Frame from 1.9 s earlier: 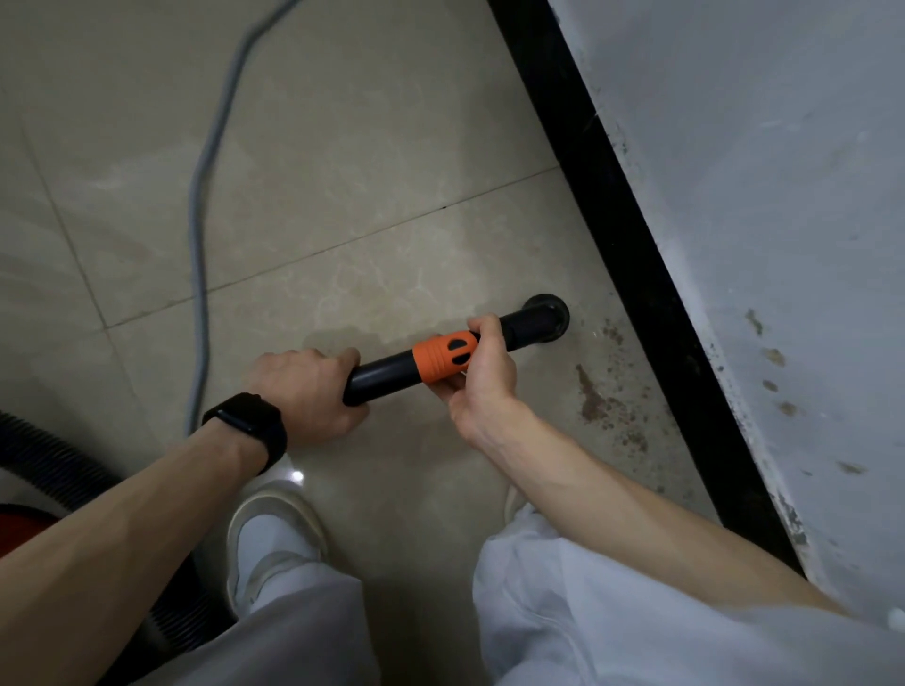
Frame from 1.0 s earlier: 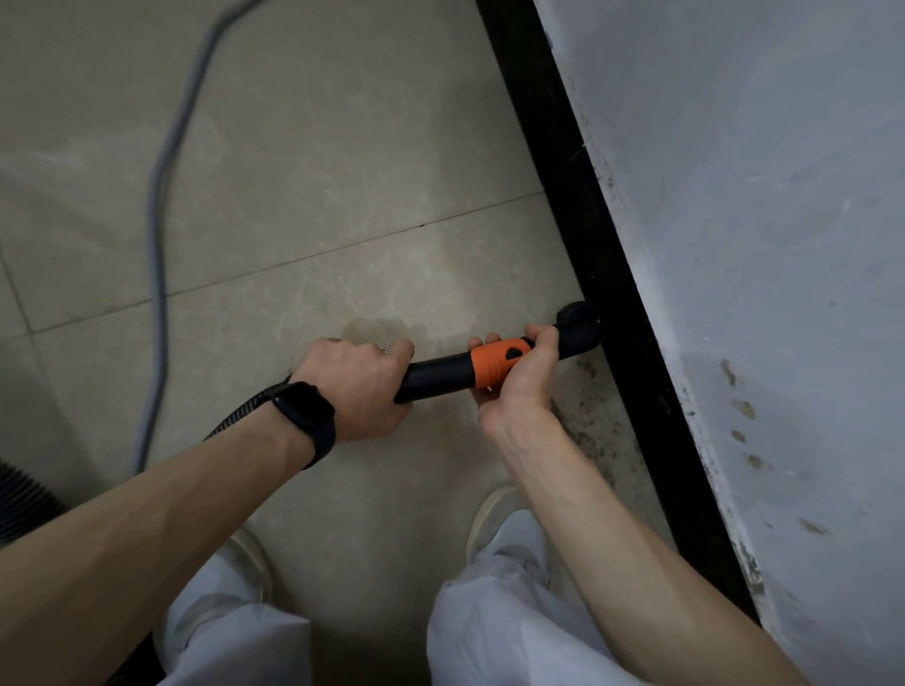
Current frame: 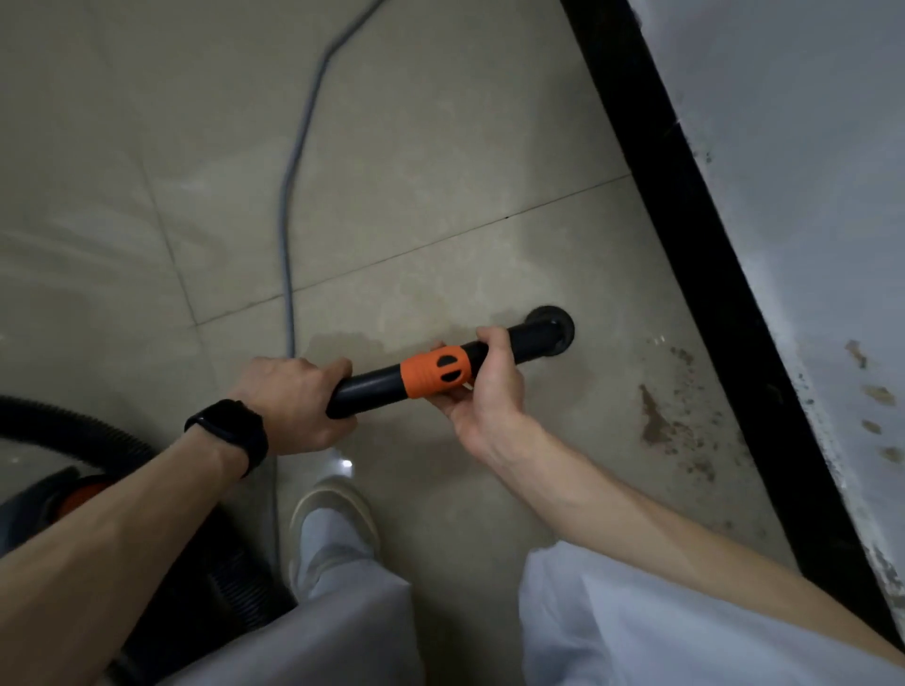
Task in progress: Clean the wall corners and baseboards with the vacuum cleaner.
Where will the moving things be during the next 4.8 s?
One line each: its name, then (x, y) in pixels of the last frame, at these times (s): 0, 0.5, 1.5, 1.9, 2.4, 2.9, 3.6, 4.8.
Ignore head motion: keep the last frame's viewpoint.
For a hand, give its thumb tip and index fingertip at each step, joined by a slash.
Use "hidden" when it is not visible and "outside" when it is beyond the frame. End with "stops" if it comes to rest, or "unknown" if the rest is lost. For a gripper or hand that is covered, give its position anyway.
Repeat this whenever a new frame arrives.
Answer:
black vacuum hose wand with orange collar and round brush: (436, 372) (447, 362) (511, 222) (498, 90) hidden hidden hidden (620, 602)
left hand: (353, 406)/(334, 386) (358, 402)/(341, 382) (449, 296)/(430, 283) (497, 321)/(449, 323) unknown
right hand: (465, 334)/(460, 346) (475, 322)/(464, 335) (466, 220)/(481, 217) (447, 102)/(453, 86) unknown

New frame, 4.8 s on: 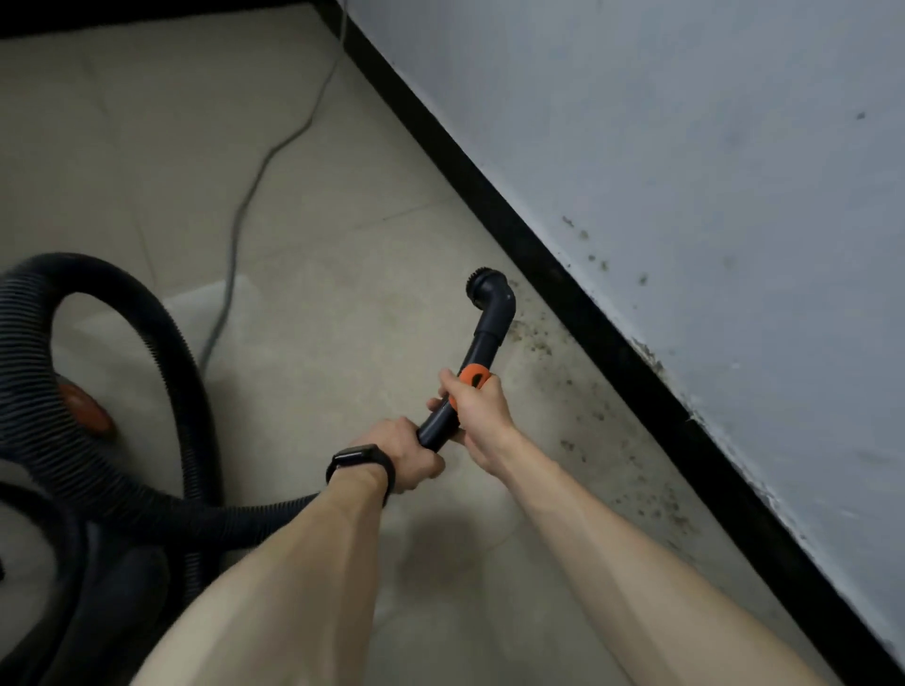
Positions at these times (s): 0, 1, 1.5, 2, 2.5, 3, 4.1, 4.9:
black vacuum hose wand with orange collar and round brush: (471, 382) (417, 436) (406, 443) (494, 404) (490, 344) (504, 344) (489, 321) (524, 337)
left hand: (435, 468)/(424, 463) (406, 557)/(399, 553) (396, 568)/(390, 566) (493, 502)/(488, 497) (460, 414)/(445, 404) (411, 351)/(403, 311) (415, 325)/(409, 292) (415, 323)/(409, 290)
right hand: (441, 372)/(456, 379) (405, 414)/(417, 434) (376, 438)/(385, 453) (471, 398)/(479, 415) (467, 334)/(469, 353) (485, 331)/(494, 352) (470, 312)/(494, 321) (503, 329)/(521, 341)

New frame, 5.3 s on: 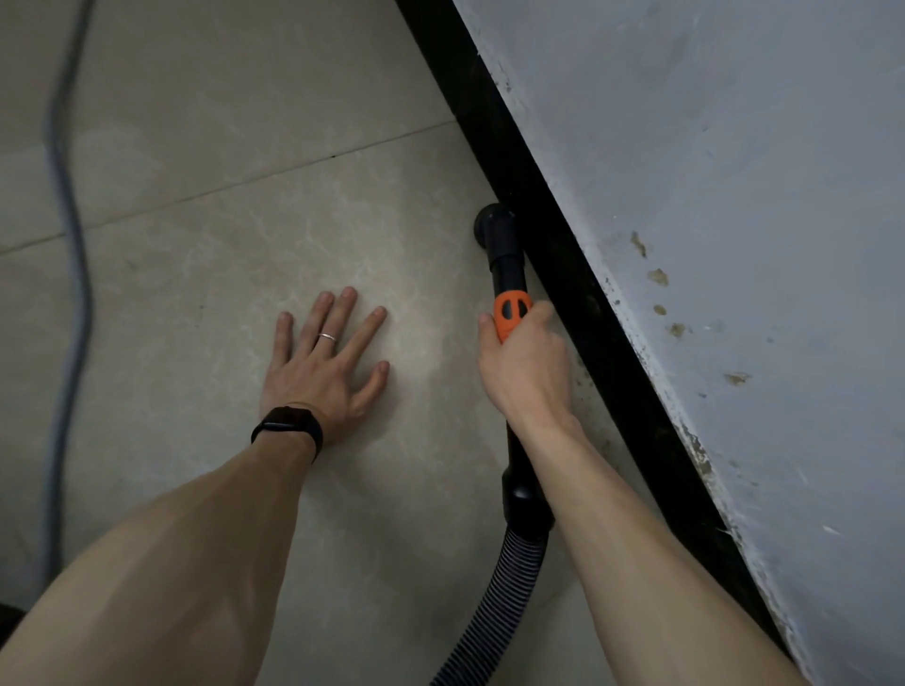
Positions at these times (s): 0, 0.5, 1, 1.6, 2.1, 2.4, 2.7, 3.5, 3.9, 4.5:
black vacuum hose wand with orange collar and round brush: (513, 318) (565, 406) (541, 467) (506, 529) (547, 445) (559, 423) (538, 471) (512, 529) (474, 542) (475, 536)
left hand: (381, 361)/(374, 303) (381, 361)/(372, 304) (381, 362)/(373, 305) (382, 364)/(375, 308) (381, 363)/(374, 309) (382, 363)/(374, 309) (385, 364)/(376, 309) outside/(435, 680) (381, 681)/(370, 663) (369, 666)/(351, 641)
right hand: (489, 309)/(525, 315) (533, 387)/(555, 405) (506, 461)/(527, 466) (475, 515)/(508, 523) (517, 431)/(549, 440) (535, 408)/(567, 422) (504, 456)/(530, 470) (476, 484)/(476, 514) (439, 519)/(432, 541) (461, 494)/(428, 531)

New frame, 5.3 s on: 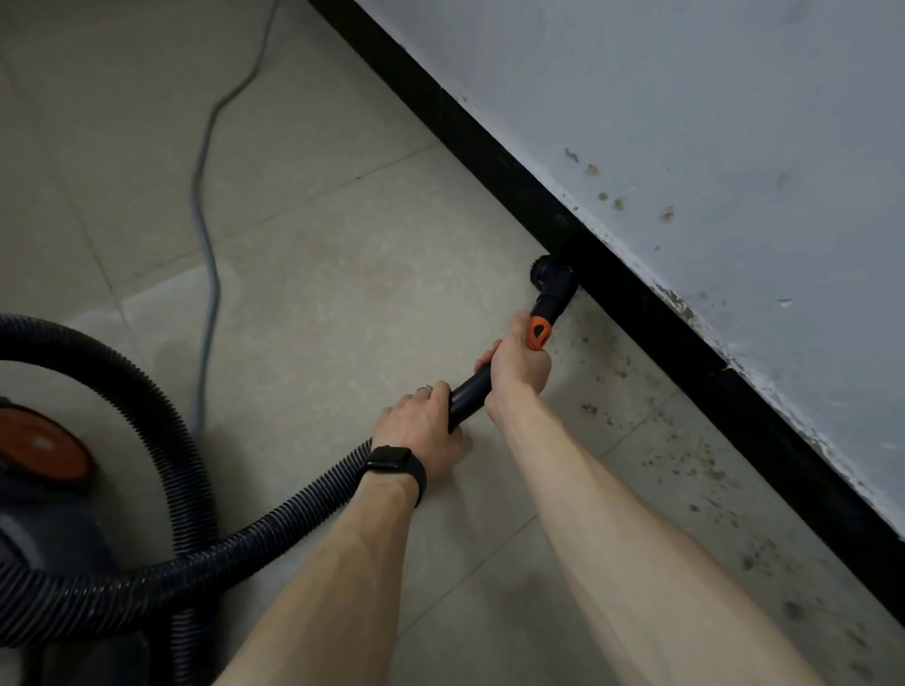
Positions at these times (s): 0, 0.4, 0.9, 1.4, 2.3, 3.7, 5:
black vacuum hose wand with orange collar and round brush: (532, 337) (521, 316) (492, 282) (471, 394) (508, 406) (544, 350) (478, 407)
left hand: (456, 420)/(446, 404) (462, 405)/(452, 402) (458, 385)/(451, 376) (404, 506)/(395, 494) (441, 507)/(434, 490) (475, 433)/(470, 431) (398, 516)/(388, 508)
right hand: (520, 314)/(498, 346) (505, 295)/(493, 326) (465, 277)/(471, 288) (433, 391)/(441, 398) (464, 411)/(475, 414) (505, 350)/(512, 353) (440, 397)/(450, 407)

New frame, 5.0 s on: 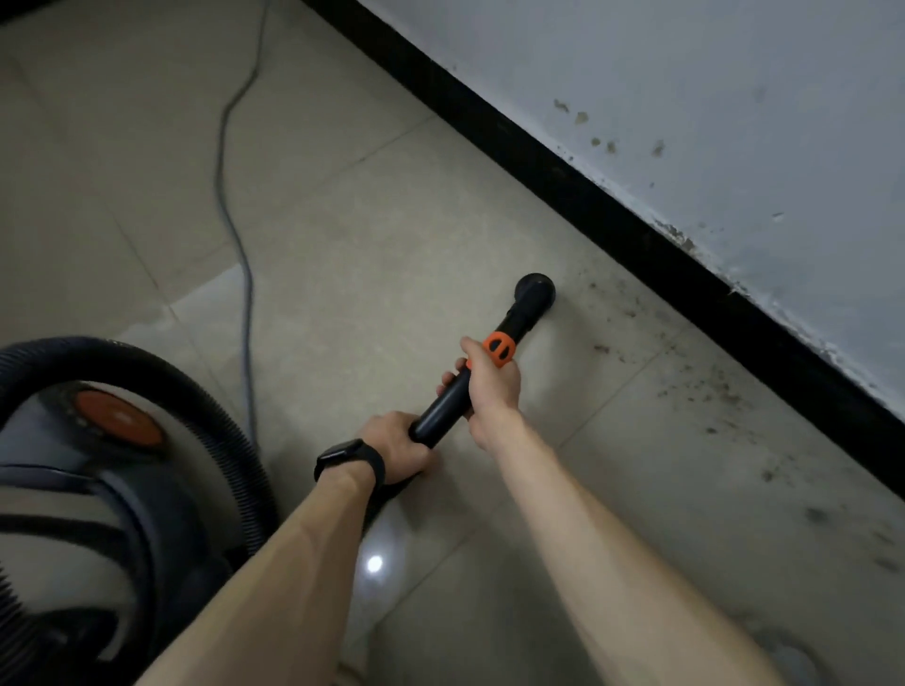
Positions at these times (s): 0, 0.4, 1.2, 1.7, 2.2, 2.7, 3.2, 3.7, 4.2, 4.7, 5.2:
black vacuum hose wand with orange collar and round brush: (493, 352) (505, 410) (512, 390) (515, 363) (526, 344) (545, 323) (556, 300) (519, 276) (510, 373) (543, 374) (545, 362)
left hand: (431, 455)/(422, 449) (417, 527)/(416, 511) (437, 511)/(435, 494) (445, 470)/(439, 460) (456, 443)/(452, 434) (468, 412)/(471, 401) (489, 376)/(483, 363) (485, 373)/(475, 349) (450, 460)/(433, 440) (476, 451)/(460, 430) (477, 442)/(461, 423)
right hand: (457, 346)/(468, 356) (476, 402)/(485, 411) (471, 392)/(487, 391) (474, 372)/(488, 371) (487, 349)/(501, 349) (506, 326)/(517, 326) (519, 305)/(528, 301) (494, 278)/(508, 281) (471, 378)/(481, 381) (503, 378)/(511, 379) (505, 366)/(513, 368)

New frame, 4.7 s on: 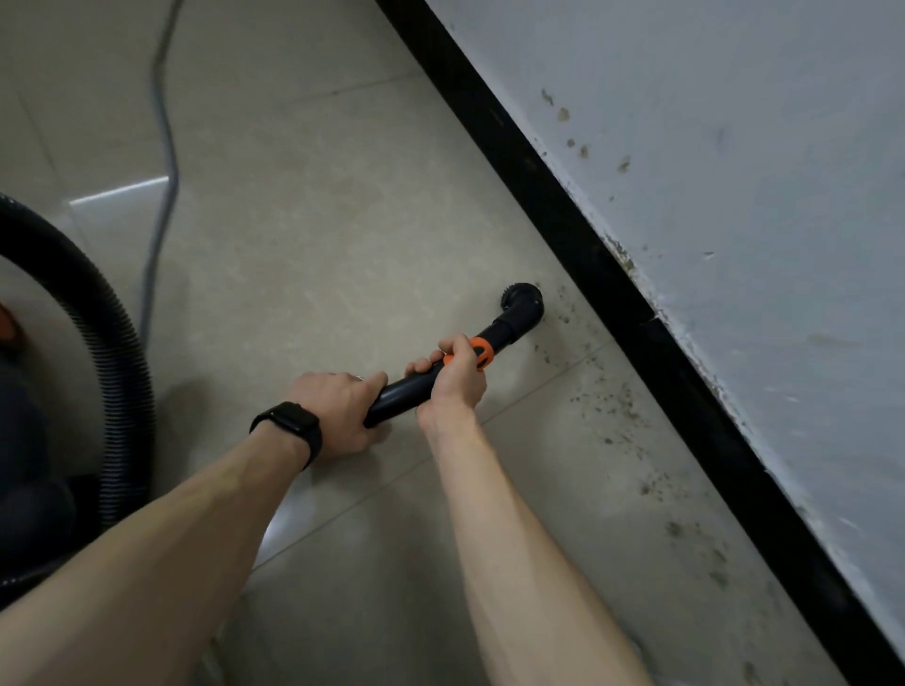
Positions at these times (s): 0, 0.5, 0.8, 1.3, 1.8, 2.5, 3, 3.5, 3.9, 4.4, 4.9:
black vacuum hose wand with orange collar and round brush: (471, 355) (476, 345) (484, 336) (511, 328) (506, 303) (460, 310) (451, 414) (469, 405) (477, 369) (487, 359) (502, 343)
left hand: (387, 419)/(375, 394) (390, 410)/(378, 388) (399, 395)/(391, 376) (428, 375)/(421, 356) (426, 356)/(418, 338) (404, 376)/(376, 369) (367, 466)/(342, 446) (390, 469)/(360, 451) (404, 443)/(377, 419) (419, 430)/(398, 405) (439, 407)/(416, 387)
right hand: (431, 351)/(439, 353) (435, 339)/(443, 342) (447, 331)/(454, 332) (475, 321)/(484, 323) (471, 298)/(482, 299) (441, 287)/(445, 299) (430, 389)/(438, 394) (444, 386)/(449, 387) (456, 353)/(458, 354) (467, 341)/(472, 344) (484, 324)/(488, 330)

